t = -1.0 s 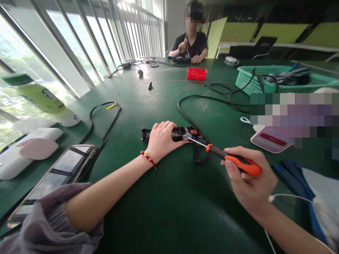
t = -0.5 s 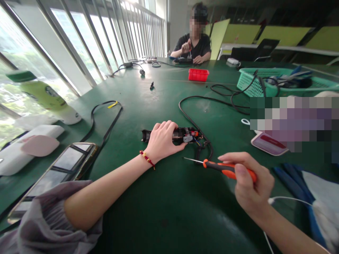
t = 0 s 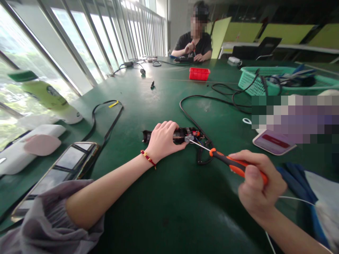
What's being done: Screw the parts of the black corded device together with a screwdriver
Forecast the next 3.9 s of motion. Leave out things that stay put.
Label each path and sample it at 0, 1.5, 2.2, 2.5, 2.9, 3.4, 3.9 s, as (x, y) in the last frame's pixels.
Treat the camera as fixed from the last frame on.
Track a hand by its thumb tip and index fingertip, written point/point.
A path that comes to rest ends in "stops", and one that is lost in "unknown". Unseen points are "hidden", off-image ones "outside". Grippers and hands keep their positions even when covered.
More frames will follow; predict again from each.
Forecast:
orange and black screwdriver: (236, 164) (232, 157) (228, 163) stops
right hand: (245, 166)/(231, 161) (225, 162)/(236, 146) (225, 160)/(227, 146) (225, 159)/(227, 148) (223, 160)/(227, 148) (224, 158)/(230, 147) (221, 161)/(232, 145)

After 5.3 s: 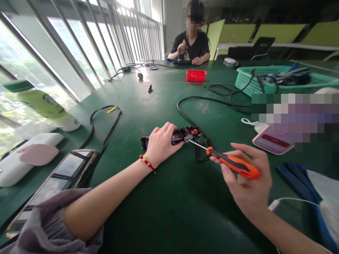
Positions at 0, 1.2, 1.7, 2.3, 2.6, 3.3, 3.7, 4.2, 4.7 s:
orange and black screwdriver: (230, 161) (228, 166) (227, 166) (227, 177) (235, 166) (234, 164) (233, 163) (235, 153) (204, 175)
black corded device: (174, 137) (175, 136) (174, 136) (174, 136) (175, 136) (174, 136) (174, 137) (174, 137) (157, 144)
left hand: (183, 141)/(176, 134) (183, 141)/(176, 133) (183, 141)/(176, 133) (182, 141)/(176, 133) (182, 141)/(176, 133) (183, 141)/(176, 133) (184, 140)/(176, 133) (183, 141)/(176, 133) (168, 143)/(163, 134)
right hand: (221, 165)/(232, 149) (218, 165)/(231, 147) (215, 165)/(223, 151) (214, 173)/(213, 171) (224, 161)/(223, 160) (225, 159)/(223, 160) (221, 160)/(221, 157) (224, 159)/(239, 143) (201, 181)/(190, 173)

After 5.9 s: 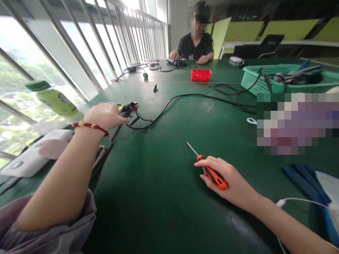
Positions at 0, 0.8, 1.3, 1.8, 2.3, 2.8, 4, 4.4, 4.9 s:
orange and black screwdriver: (210, 171) (220, 154) (219, 154) (219, 153) (219, 153) (218, 155) (216, 160) stops
black corded device: (112, 115) (183, 130) (183, 129) (183, 129) (183, 129) (183, 129) (180, 133) stops
left hand: (130, 120)/(116, 118) (177, 127)/(177, 120) (145, 125)/(149, 123) (147, 127)/(150, 130) (178, 154)/(181, 156) (181, 137)/(184, 136) (185, 142)/(189, 137) (188, 157)/(189, 159) (187, 156)/(189, 157)
right hand: (205, 176)/(196, 169) (213, 161)/(209, 146) (213, 161)/(209, 146) (214, 161)/(209, 146) (214, 161)/(208, 146) (212, 162)/(207, 147) (209, 167)/(203, 152) stops

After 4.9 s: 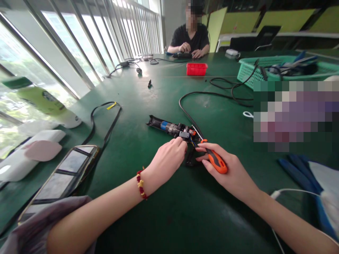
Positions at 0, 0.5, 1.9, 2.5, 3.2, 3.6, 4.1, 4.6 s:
orange and black screwdriver: (211, 155) (223, 149) (227, 161) (229, 154) (228, 159) (228, 157) (227, 151) (226, 154)
left hand: (182, 152)/(184, 153) (185, 141)/(189, 140) (181, 139)/(179, 122) (185, 138)/(176, 126) (184, 139)/(177, 127) (182, 138)/(177, 127) (174, 134)/(177, 125) (176, 136)/(176, 125)
right hand: (204, 163)/(199, 148) (212, 155)/(217, 141) (216, 161)/(214, 155) (218, 155)/(221, 150) (225, 156)/(228, 144) (224, 154)/(228, 141) (232, 152)/(227, 142) (224, 154)/(227, 141)

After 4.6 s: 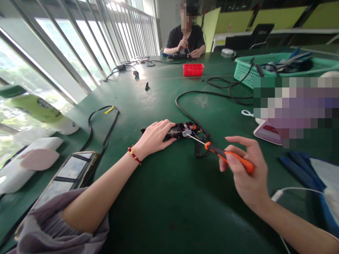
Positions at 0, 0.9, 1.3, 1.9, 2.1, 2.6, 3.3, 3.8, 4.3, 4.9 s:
orange and black screwdriver: (227, 155) (228, 151) (232, 152) (227, 160) (235, 161) (236, 157) (234, 157) (201, 169) (202, 168) (204, 166)
black corded device: (173, 131) (173, 131) (173, 131) (173, 131) (173, 131) (173, 132) (173, 132) (153, 136) (95, 115) (99, 113)
left hand: (176, 138)/(175, 127) (172, 138)/(176, 127) (174, 138)/(175, 129) (174, 138)/(175, 128) (174, 138)/(175, 128) (174, 137)/(175, 127) (174, 137)/(175, 127) (158, 141)/(155, 138) (108, 121)/(94, 120) (110, 118)/(95, 112)
right hand: (225, 155)/(227, 142) (221, 157)/(228, 143) (224, 157)/(232, 143) (220, 160)/(222, 148) (228, 157)/(224, 157) (229, 153)/(226, 153) (224, 152)/(233, 138) (200, 175)/(193, 171) (199, 176)/(191, 170) (202, 174)/(193, 167)

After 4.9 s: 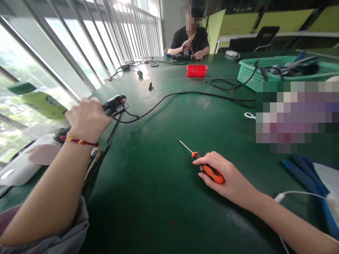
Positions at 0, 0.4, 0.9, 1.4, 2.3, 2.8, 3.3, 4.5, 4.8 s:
orange and black screwdriver: (206, 166) (221, 149) (211, 152) (211, 152) (210, 152) (205, 158) (219, 147) stops
black corded device: (103, 111) (181, 142) (186, 128) stops
left hand: (114, 116)/(100, 110) (177, 144)/(181, 138) (135, 117)/(137, 114) (124, 126)/(127, 127) (137, 134)/(138, 131) (169, 128)/(175, 127) (184, 134)/(188, 132) (190, 134)/(191, 134) (194, 140)/(194, 140)
right hand: (203, 174)/(195, 166) (214, 158)/(211, 148) (209, 161)/(203, 150) (209, 161)/(203, 149) (210, 162)/(203, 151) (205, 167)/(195, 155) (213, 153)/(212, 141) stops

